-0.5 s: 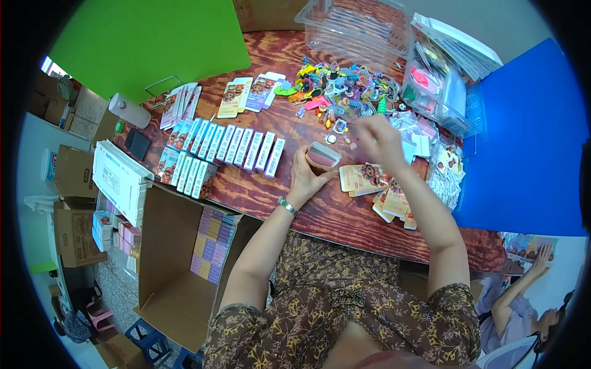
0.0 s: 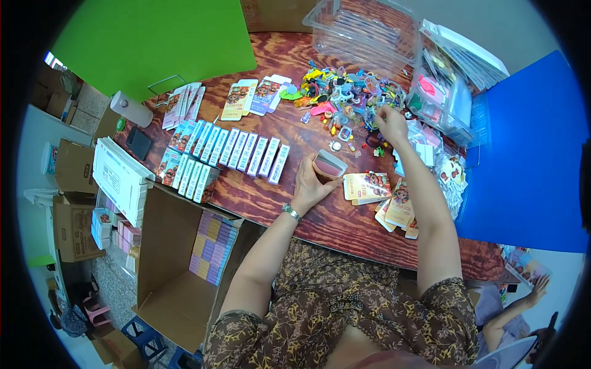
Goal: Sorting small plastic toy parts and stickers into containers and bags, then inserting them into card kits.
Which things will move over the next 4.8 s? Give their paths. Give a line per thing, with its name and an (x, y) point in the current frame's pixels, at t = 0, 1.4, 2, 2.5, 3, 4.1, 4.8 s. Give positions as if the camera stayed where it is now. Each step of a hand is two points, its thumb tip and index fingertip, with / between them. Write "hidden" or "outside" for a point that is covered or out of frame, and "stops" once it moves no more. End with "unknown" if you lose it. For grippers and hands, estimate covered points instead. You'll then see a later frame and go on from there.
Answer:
open small card box: (329, 167) (329, 166) (330, 160) (335, 160) (319, 161) stops
small translucent toy part: hidden (362, 126) (360, 131) (338, 147) hidden hidden hidden
left hand: (341, 180)/(318, 155) (341, 180)/(319, 153) (341, 176)/(319, 149) (343, 176)/(324, 148) (334, 177)/(314, 148) stops
right hand: (376, 119)/(382, 116) (368, 140)/(369, 134) (369, 135)/(364, 126) (343, 149)/(336, 135) (449, 168)/(453, 166) (426, 193)/(428, 184) (430, 192)/(432, 187)

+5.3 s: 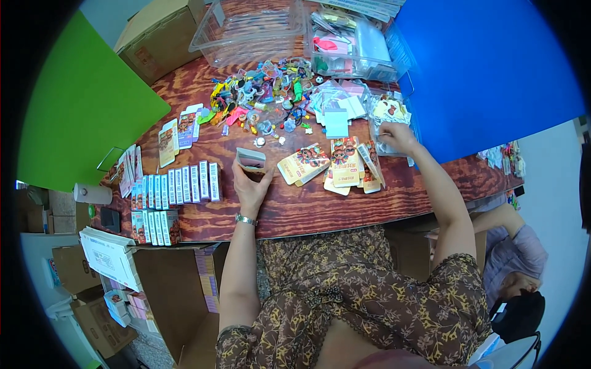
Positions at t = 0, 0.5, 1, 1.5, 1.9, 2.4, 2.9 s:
open small card box: (251, 161) (253, 162) (253, 162) (255, 161) (255, 159) (256, 159) (264, 156)
small clear plastic packet: hidden hidden hidden hidden hidden (381, 132) (307, 121)
right hand: (380, 139)/(382, 136) (385, 120)/(387, 118) (376, 133)/(379, 125) (378, 131)/(379, 125) (378, 132)/(380, 127) (379, 132)/(381, 124) (307, 126)/(307, 117)

